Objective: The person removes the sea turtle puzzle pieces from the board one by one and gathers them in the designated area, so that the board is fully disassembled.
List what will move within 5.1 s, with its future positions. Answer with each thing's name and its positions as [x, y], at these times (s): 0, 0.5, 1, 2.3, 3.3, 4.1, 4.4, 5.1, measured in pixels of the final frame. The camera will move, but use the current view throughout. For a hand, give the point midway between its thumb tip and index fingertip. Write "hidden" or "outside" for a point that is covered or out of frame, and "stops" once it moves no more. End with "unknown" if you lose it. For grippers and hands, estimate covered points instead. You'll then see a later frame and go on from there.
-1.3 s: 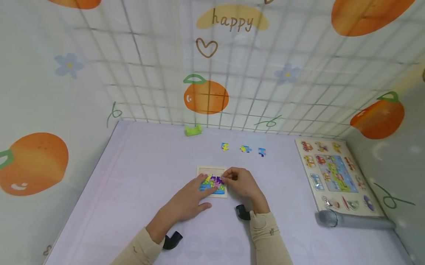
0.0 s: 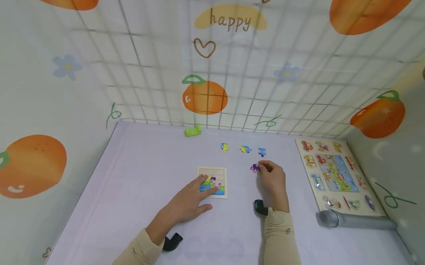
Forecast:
right hand: [258, 164] [265, 163] [265, 162] [265, 164] [265, 164] [215, 174] [211, 177] [210, 177]

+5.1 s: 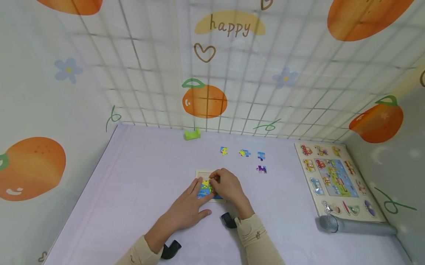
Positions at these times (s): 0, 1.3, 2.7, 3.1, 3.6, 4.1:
green, yellow and purple puzzle piece: [211, 185] [212, 184] [241, 169] [243, 168] stops
right hand: [209, 180] [210, 181] [243, 164] [245, 163] stops

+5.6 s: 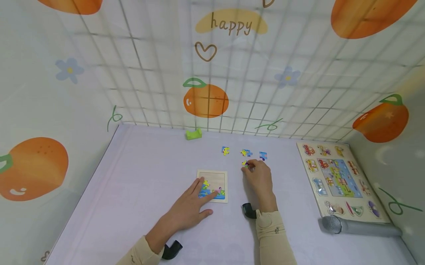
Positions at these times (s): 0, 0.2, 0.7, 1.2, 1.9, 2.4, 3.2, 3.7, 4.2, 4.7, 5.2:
blue and yellow puzzle piece: [205, 184] [205, 184] [205, 184] [205, 184] [204, 184] [204, 183] [203, 183] [204, 180] [208, 176] [219, 170] [223, 165]
right hand: [243, 166] [243, 164] [218, 171] [206, 181] [204, 184] [204, 184] [205, 184] [207, 180] [210, 176] [222, 169] [225, 163]

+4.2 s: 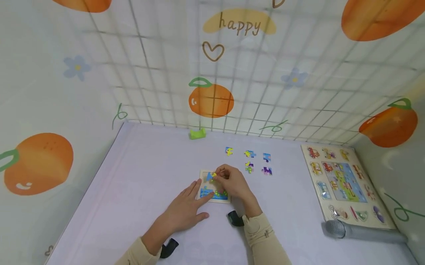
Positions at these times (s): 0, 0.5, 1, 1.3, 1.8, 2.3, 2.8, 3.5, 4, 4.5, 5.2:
blue and yellow puzzle piece: [211, 176] [222, 170] [226, 165] stops
right hand: [213, 176] [226, 170] [229, 163] [229, 162] [229, 161] [228, 162] [229, 162] [228, 162] [228, 162] [228, 161] [225, 166]

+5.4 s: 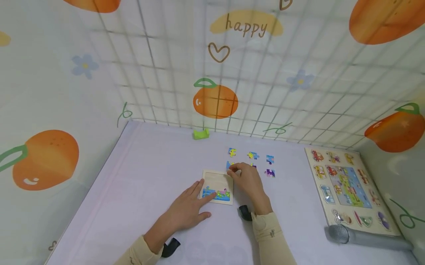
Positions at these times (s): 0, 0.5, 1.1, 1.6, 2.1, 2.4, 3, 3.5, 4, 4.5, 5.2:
small square wooden puzzle board: [218, 187] [218, 187] [218, 187] [218, 187] [218, 187] [213, 187] [203, 186] [199, 186] stops
pink, green and blue puzzle piece: [226, 195] [226, 195] [226, 195] [227, 194] [226, 194] [221, 195] [211, 194] [207, 193] [207, 193] [209, 192] [251, 191]
right hand: [227, 171] [223, 186] [223, 195] [222, 195] [222, 195] [217, 195] [207, 194] [203, 194] [203, 192] [211, 187] [252, 186]

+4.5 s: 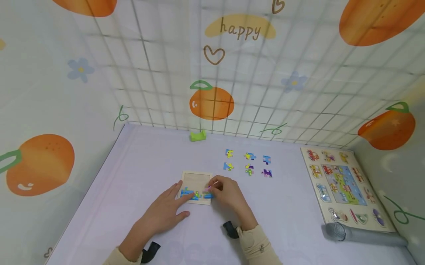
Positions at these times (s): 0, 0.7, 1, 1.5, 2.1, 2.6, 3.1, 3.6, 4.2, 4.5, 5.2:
pink, green and blue puzzle piece: [207, 193] [249, 191] [261, 192] [268, 192] stops
right hand: [209, 188] [249, 186] [261, 187] [268, 188] [270, 189] [270, 189] [270, 189] [264, 182] [234, 180] [214, 186] [196, 196]

